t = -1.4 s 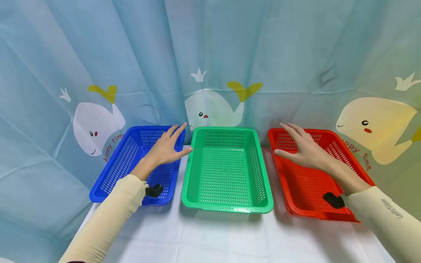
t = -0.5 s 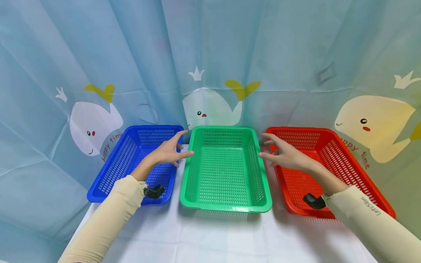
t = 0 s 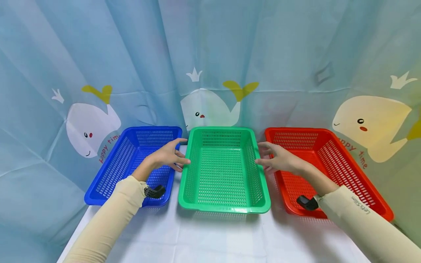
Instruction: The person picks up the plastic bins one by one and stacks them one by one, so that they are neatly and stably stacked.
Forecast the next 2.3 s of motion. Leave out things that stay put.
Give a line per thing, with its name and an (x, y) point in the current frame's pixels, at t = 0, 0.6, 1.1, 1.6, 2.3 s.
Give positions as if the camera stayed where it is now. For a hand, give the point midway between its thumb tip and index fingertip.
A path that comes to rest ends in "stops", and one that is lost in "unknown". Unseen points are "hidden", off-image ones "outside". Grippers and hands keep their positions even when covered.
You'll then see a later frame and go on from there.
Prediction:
green plastic basket: (222, 172) (223, 171) (223, 172) (223, 169) (225, 156)
right hand: (265, 153) (264, 160) (264, 160) (266, 157) (274, 144)

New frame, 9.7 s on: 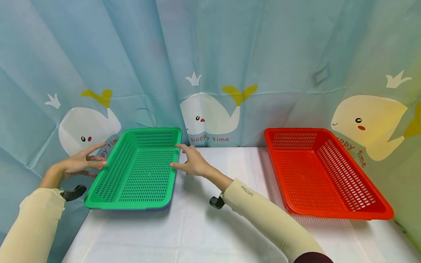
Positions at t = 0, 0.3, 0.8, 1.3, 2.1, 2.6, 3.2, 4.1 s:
green plastic basket: (143, 169) (143, 169) (143, 169) (143, 169) (143, 171) (146, 175) (155, 177) (177, 176)
blue plastic basket: (135, 210) (135, 210) (136, 210) (136, 210) (135, 213) (139, 218) (149, 221) (172, 219)
left hand: (113, 153) (114, 156) (115, 160) (115, 161) (115, 163) (119, 168) (127, 170) (150, 167)
right hand: (181, 155) (180, 156) (180, 158) (180, 161) (181, 162) (186, 166) (197, 167) (219, 166)

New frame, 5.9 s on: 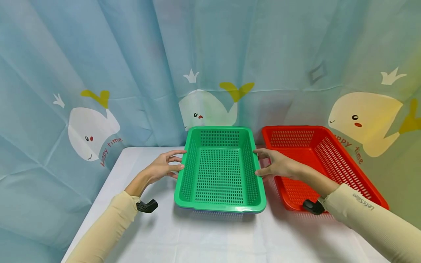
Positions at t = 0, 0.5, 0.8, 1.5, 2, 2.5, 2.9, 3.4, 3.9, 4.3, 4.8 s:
left hand: (193, 159) (193, 159) (193, 157) (206, 134) (232, 134) (257, 138) (270, 143) (288, 143) (288, 144) (286, 150) (285, 157)
right hand: (262, 162) (263, 161) (267, 153) (283, 133) (309, 132) (340, 135) (351, 136) (353, 135) (353, 141) (353, 149) (353, 153)

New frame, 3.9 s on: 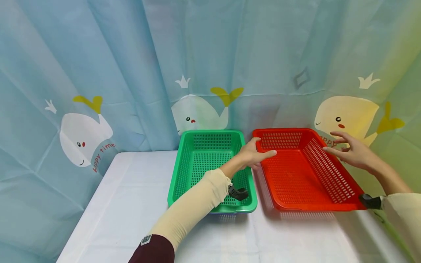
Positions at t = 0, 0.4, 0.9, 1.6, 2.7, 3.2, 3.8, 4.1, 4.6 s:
red plastic basket: (300, 170) (300, 170) (300, 170) (300, 170) (302, 160) (302, 148) (305, 137) stops
left hand: (277, 145) (275, 151) (274, 157) (275, 158) (275, 150) (272, 139) (272, 130) (271, 129) (269, 128)
right hand: (337, 141) (337, 149) (337, 152) (338, 155) (343, 146) (349, 131) (361, 120) stops

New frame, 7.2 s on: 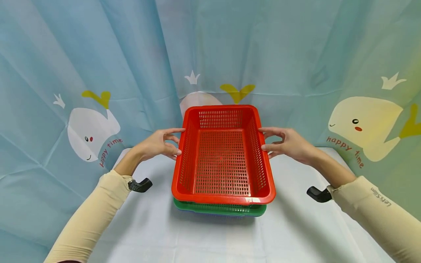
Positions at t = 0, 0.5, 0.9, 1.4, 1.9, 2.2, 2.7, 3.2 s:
red plastic basket: (222, 156) (221, 163) (220, 165) (220, 168) stops
left hand: (192, 141) (192, 147) (193, 150) stops
right hand: (268, 139) (266, 146) (264, 149) (263, 151) stops

